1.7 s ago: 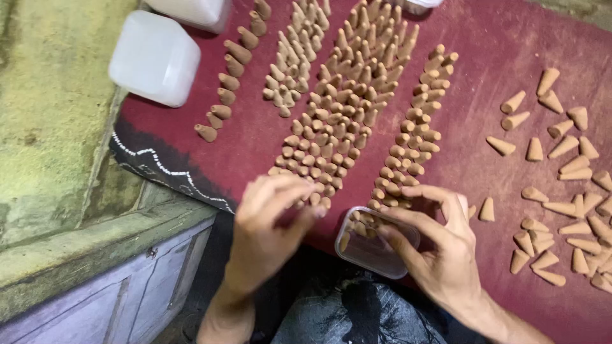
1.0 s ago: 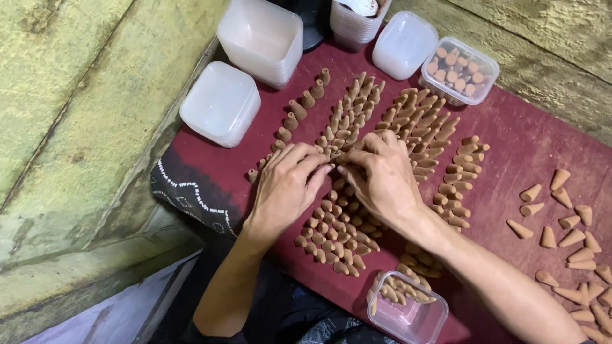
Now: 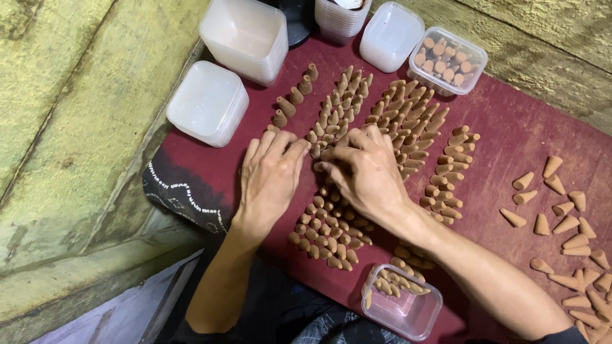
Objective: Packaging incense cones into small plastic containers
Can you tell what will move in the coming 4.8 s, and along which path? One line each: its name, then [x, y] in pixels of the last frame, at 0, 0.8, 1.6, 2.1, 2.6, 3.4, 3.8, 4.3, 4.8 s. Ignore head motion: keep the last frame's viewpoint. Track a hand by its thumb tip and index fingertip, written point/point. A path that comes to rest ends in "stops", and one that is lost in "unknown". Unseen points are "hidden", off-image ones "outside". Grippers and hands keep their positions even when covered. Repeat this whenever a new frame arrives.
pale slim incense cone: hidden [440, 317] [424, 302] stops
pale slim incense cone: [318, 166] [452, 319] [431, 306] stops
left hand: [304, 149]/[304, 147] [437, 330]/[446, 317] [420, 308]/[425, 299] [418, 309]/[424, 299] [416, 308]/[424, 300] [416, 308]/[426, 302] [422, 310]/[427, 301] stops
right hand: [331, 170]/[332, 165] [459, 328]/[472, 327] [434, 312]/[439, 308] [432, 314]/[435, 306] [432, 313]/[434, 305] [434, 312]/[437, 303] stops

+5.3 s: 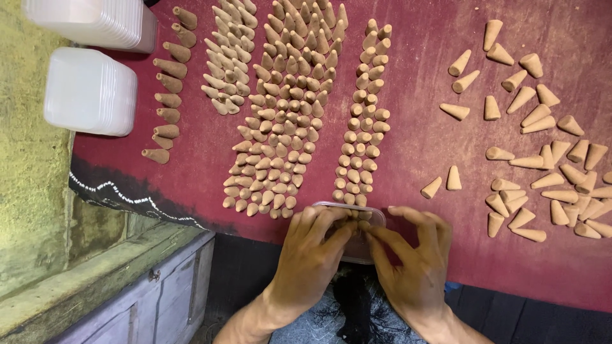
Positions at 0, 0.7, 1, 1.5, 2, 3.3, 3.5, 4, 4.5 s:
pale slim incense cone: [364, 225] [365, 225] [364, 224] [365, 225] [341, 230] hidden hidden hidden hidden
pale slim incense cone: hidden hidden hidden hidden hidden [198, 102] [184, 121] [280, 232] [316, 240]
pale slim incense cone: hidden hidden hidden hidden hidden [216, 98] [210, 116] [309, 225] [332, 243]
left hand: [350, 231]/[355, 222] [348, 229]/[357, 221] [349, 234]/[358, 222] [354, 234]/[355, 221] [313, 252]/[302, 239] [200, 111]/[201, 104] [182, 124]/[182, 117] [287, 244]/[280, 233] [329, 251]/[322, 245]
right hand: [368, 232]/[370, 224] [370, 233]/[372, 223] [366, 235]/[364, 222] [368, 233]/[371, 221] [349, 239]/[352, 225] [233, 109]/[233, 108] [218, 117]/[219, 114] [341, 236]/[340, 210] [340, 250]/[339, 241]

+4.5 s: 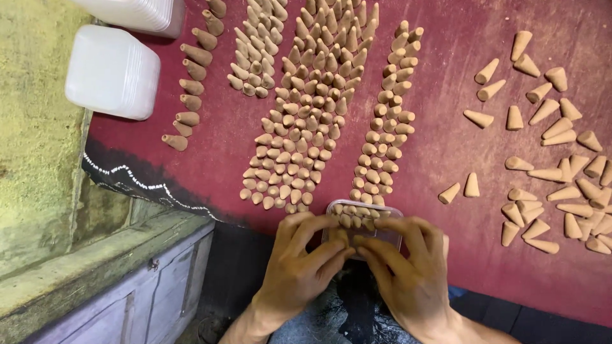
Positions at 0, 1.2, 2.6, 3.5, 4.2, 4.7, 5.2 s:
pale slim incense cone: [354, 240] [345, 236] [344, 234] [344, 228] [345, 233] stops
left hand: [353, 247]/[346, 241] [344, 248]/[343, 244] stops
right hand: [361, 247]/[361, 239] [361, 255]/[353, 236] [360, 245]/[345, 239] [357, 249]/[344, 240] [355, 250]/[339, 236] [367, 248]/[344, 238] [350, 252]/[346, 237]

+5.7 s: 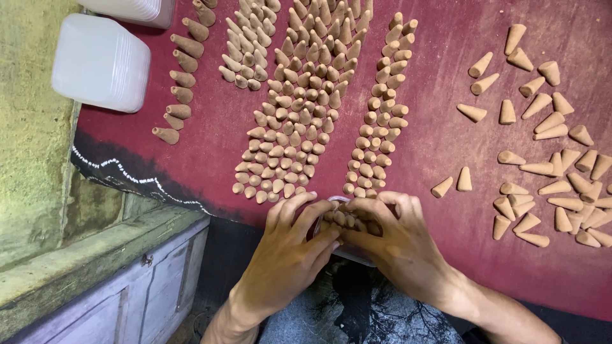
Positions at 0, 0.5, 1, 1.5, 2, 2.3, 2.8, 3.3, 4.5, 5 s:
pale slim incense cone: hidden hidden hidden [226, 75] [275, 185] [364, 244] [364, 243] [358, 240] [350, 243] [350, 242]
pale slim incense cone: hidden hidden hidden [241, 80] [336, 170] [393, 253] [379, 247] [372, 245] [363, 248] [363, 250]
left hand: [336, 243]/[337, 232] [308, 233]/[303, 222] [221, 89]/[220, 81] [224, 82]/[225, 82] [283, 207]/[271, 189] [368, 259]/[364, 249] [362, 251]/[363, 248] [358, 253]/[357, 252] [356, 271]/[354, 244] [360, 264]/[354, 240]
right hand: [346, 247]/[336, 230] [347, 230]/[347, 214] [269, 97]/[268, 88] [252, 90]/[252, 83] [356, 183]/[362, 167] [405, 271]/[414, 258] [385, 260]/[381, 248] [376, 258]/[372, 243] [365, 268]/[364, 249] [359, 274]/[365, 247]

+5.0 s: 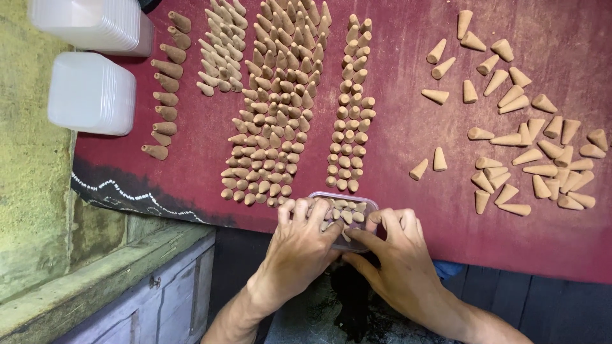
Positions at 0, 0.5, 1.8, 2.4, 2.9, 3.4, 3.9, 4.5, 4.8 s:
small clear plastic container with cones: [341, 222] [340, 222] [339, 222] [342, 224] [389, 233] [422, 227] [433, 218] stops
left hand: [346, 247]/[337, 224] [332, 243]/[321, 218] [320, 242]/[321, 223] [325, 244]/[337, 198] [382, 259]/[392, 213] [413, 259]/[434, 211] [431, 250]/[456, 202] [491, 194]/[493, 155] [482, 124]/[483, 102]
right hand: [345, 256]/[348, 230] [343, 248]/[346, 227] [340, 253]/[343, 226] [356, 246]/[366, 218] [411, 265]/[424, 222] [448, 263]/[469, 218] [465, 254]/[489, 209] [521, 206]/[525, 190] [519, 146]/[518, 127]

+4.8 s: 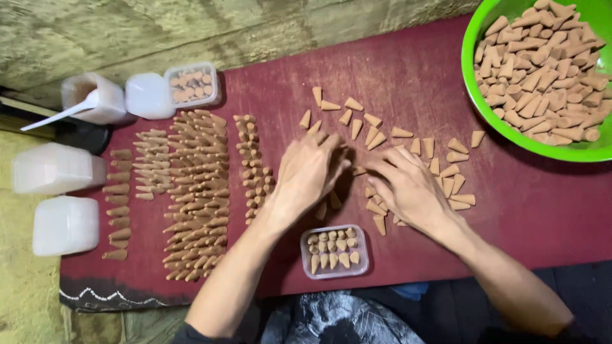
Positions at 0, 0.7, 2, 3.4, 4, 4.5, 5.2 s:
tan incense cone: [360, 171] hidden [328, 249] [343, 247] [353, 239] [343, 242] [339, 236]
tan incense cone: [404, 179] [404, 179] [404, 179] [404, 179] [404, 178] [401, 181] [355, 255]
left hand: [344, 168]/[339, 152] [337, 151]/[343, 146] [323, 259]/[326, 242] [340, 253]/[339, 241] [352, 243]/[350, 231] [344, 249]/[341, 236] [334, 246]/[337, 233]
right hand: [371, 179]/[364, 165] [355, 172]/[352, 165] [372, 198]/[377, 187] [393, 222]/[403, 208] [418, 180]/[412, 170] [405, 178]/[404, 172] [361, 262]/[350, 247]

